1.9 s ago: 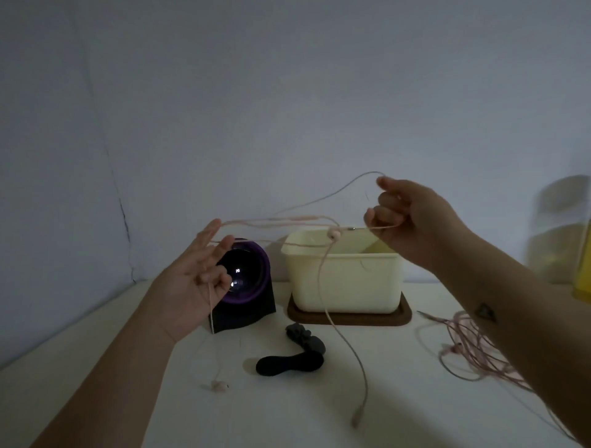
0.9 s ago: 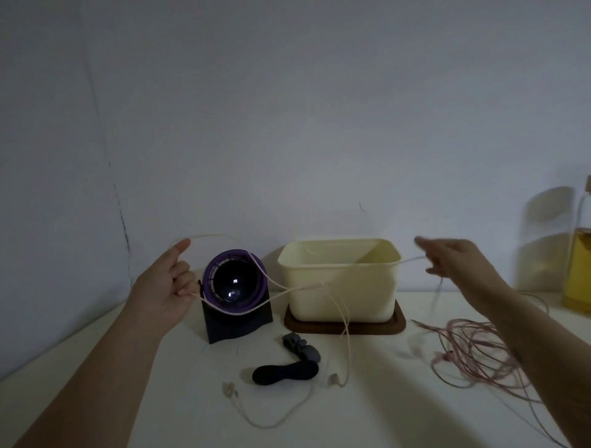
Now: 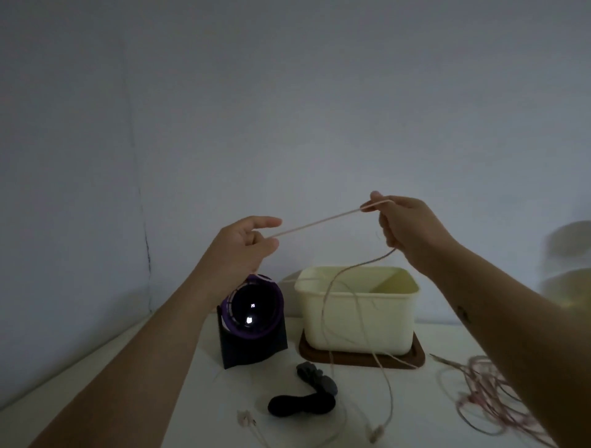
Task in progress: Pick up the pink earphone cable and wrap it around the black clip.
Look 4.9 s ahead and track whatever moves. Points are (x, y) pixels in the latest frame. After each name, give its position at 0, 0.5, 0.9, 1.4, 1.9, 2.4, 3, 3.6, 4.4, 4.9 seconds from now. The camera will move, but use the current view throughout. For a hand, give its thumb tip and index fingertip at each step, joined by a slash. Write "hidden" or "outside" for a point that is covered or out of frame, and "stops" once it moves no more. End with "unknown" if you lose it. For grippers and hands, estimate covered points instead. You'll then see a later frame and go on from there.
pale pink earphones with cable: (323, 221) (320, 193) (331, 246) (341, 316) (321, 275) (292, 254) (209, 327) (246, 342) (350, 337) (367, 328)
black cable clip: (301, 405) (301, 405) (301, 405) (301, 405) (301, 405) (301, 405) (301, 405) (332, 351) (318, 297) (325, 283)
left hand: (275, 237)/(286, 222) (201, 208)/(240, 240) (214, 276)/(212, 284) (228, 304)/(235, 296) (292, 285)/(304, 296) (205, 233)/(221, 231) (174, 242)/(187, 235) (237, 245)/(250, 239) (301, 253)/(320, 258) (328, 291)/(338, 288)
right hand: (371, 193)/(358, 210) (417, 163)/(414, 187) (393, 225)/(380, 217) (317, 240)/(311, 235) (349, 224)/(344, 213) (371, 266)/(367, 257) (266, 362)/(283, 331) (332, 360)/(314, 338) (318, 304)/(313, 302) (327, 289)/(322, 268)

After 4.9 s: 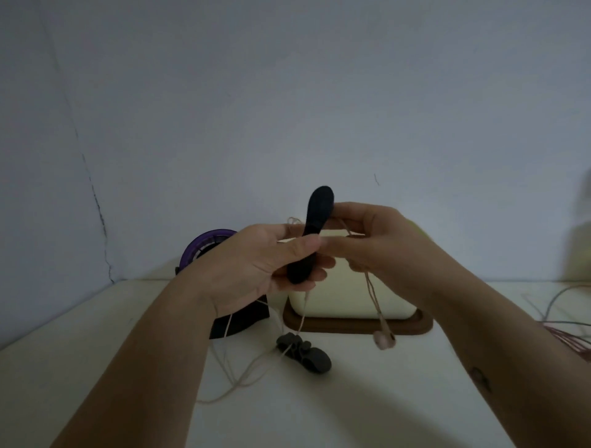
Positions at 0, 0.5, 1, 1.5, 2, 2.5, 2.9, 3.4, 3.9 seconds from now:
pale pink earphones with cable: (371, 291) (366, 259) (347, 274) (353, 262) (332, 272) (302, 234) (309, 234) (312, 235) (319, 232)
black cable clip: (311, 234) (312, 247) (340, 268) (364, 291) (333, 254) (297, 221) (305, 220) (310, 224) (313, 220)
left hand: (314, 241)/(328, 239) (311, 235)/(322, 237) (355, 259)/(354, 263) (387, 290)/(380, 287) (334, 250)/(339, 259) (298, 210)/(309, 218) (306, 210)/(316, 216) (307, 211)/(317, 221) (317, 218)/(326, 222)
right hand: (312, 238)/(305, 210) (356, 191)/(322, 167) (329, 215)/(301, 187) (344, 198)/(324, 166) (357, 209)/(350, 204) (305, 237)/(294, 244) (312, 242)/(302, 230) (316, 231)/(308, 229) (321, 226)/(317, 222)

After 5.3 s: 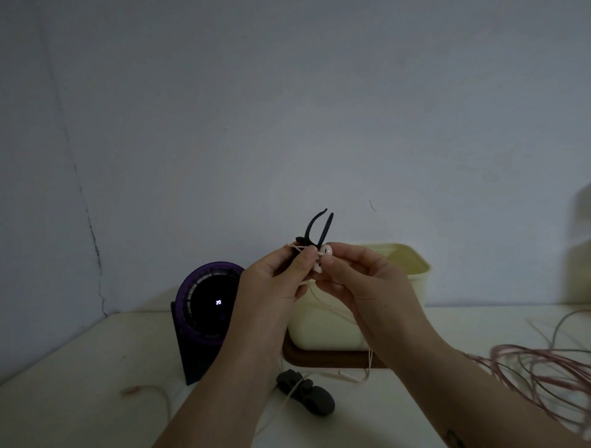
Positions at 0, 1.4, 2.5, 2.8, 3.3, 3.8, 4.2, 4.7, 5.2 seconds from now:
pale pink earphones with cable: (320, 257) (342, 329) (325, 251) (327, 255) (307, 244) (306, 262) (351, 287) (358, 293) (324, 240)
black cable clip: (311, 246) (350, 334) (314, 241) (313, 252) (294, 246) (290, 261) (335, 280) (342, 285) (310, 240)
left hand: (317, 248)/(327, 248) (358, 353)/(355, 324) (320, 246)/(325, 238) (317, 256)/(318, 245) (299, 243)/(313, 237) (298, 256)/(302, 250) (345, 287)/(345, 270) (352, 290)/(352, 275) (310, 244)/(329, 232)
right hand: (321, 259)/(319, 249) (361, 313)/(346, 307) (320, 255)/(328, 248) (321, 262)/(329, 254) (319, 278)/(302, 271) (313, 263)/(306, 276) (354, 240)/(362, 246) (360, 233)/(365, 244) (323, 258)/(326, 286)

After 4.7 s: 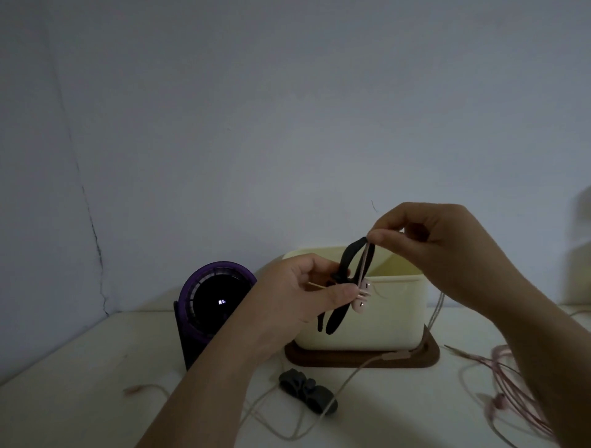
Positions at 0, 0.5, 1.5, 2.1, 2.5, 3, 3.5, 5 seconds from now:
pale pink earphones with cable: (362, 293) (328, 240) (353, 281) (335, 241) (306, 235) (339, 277) (352, 302) (361, 294)
black cable clip: (346, 285) (314, 241) (339, 274) (323, 243) (296, 241) (324, 271) (341, 292) (349, 288)
left hand: (357, 290)/(356, 275) (315, 244)/(333, 232) (344, 279)/(350, 264) (321, 249)/(332, 232) (292, 245)/(301, 230) (332, 274)/(333, 260) (339, 300)/(351, 280) (350, 295)/(356, 277)
right hand: (364, 233)/(369, 245) (327, 258)/(330, 286) (354, 244)/(367, 248) (334, 254)/(334, 283) (318, 285)/(307, 292) (343, 254)/(337, 268) (366, 245)/(369, 243) (380, 217)/(386, 226)

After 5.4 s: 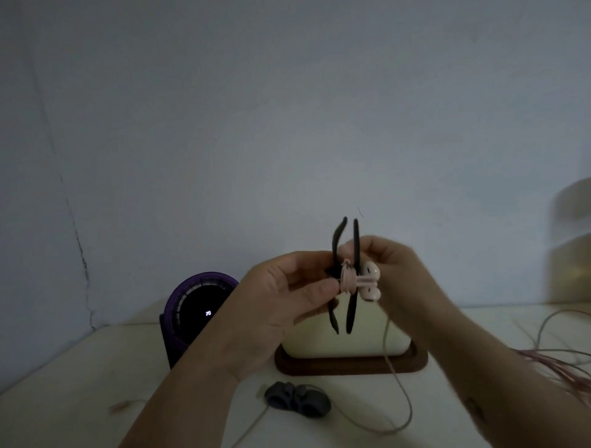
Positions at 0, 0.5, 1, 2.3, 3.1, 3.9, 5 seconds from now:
pale pink earphones with cable: (354, 280) (279, 243) (312, 265) (289, 238) (333, 313) (275, 245) (331, 269)
black cable clip: (344, 275) (273, 250) (304, 266) (285, 244) (324, 308) (272, 250) (325, 270)
left hand: (337, 285)/(347, 262) (269, 251)/(280, 238) (304, 267)/(306, 253) (279, 247)/(292, 231) (323, 310)/(330, 291) (265, 253)/(276, 239) (323, 274)/(336, 258)
right hand: (339, 259)/(335, 261) (295, 286)/(286, 293) (309, 269)/(324, 292) (304, 281)/(294, 297) (331, 281)/(359, 275) (294, 286)/(289, 300) (325, 269)/(324, 292)

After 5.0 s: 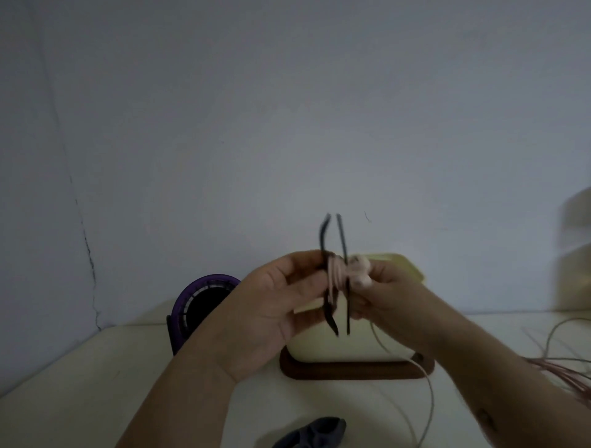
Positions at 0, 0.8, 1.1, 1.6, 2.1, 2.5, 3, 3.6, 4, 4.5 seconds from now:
pale pink earphones with cable: (342, 273) (334, 289) (344, 314) (301, 250) (315, 278) (346, 305) (322, 252) (308, 266) (346, 305) (358, 280)
black cable clip: (335, 274) (325, 287) (337, 309) (299, 255) (305, 278) (337, 301) (318, 256) (301, 268) (336, 301) (352, 279)
left hand: (334, 279)/(346, 262) (320, 292)/(328, 276) (339, 314)/(340, 295) (295, 257)/(312, 243) (307, 279)/(308, 265) (332, 304)/(342, 287) (314, 258)/(328, 244) (302, 271)/(307, 257) (334, 304)/(340, 288) (350, 282)/(355, 266)
right hand: (335, 274)/(333, 296) (343, 256)/(355, 267) (352, 264)/(361, 265) (320, 274)/(312, 299) (327, 264)/(329, 291) (355, 231)/(354, 260) (328, 261)/(323, 292) (319, 293)/(313, 311) (349, 266)/(367, 274) (335, 264)/(338, 290)

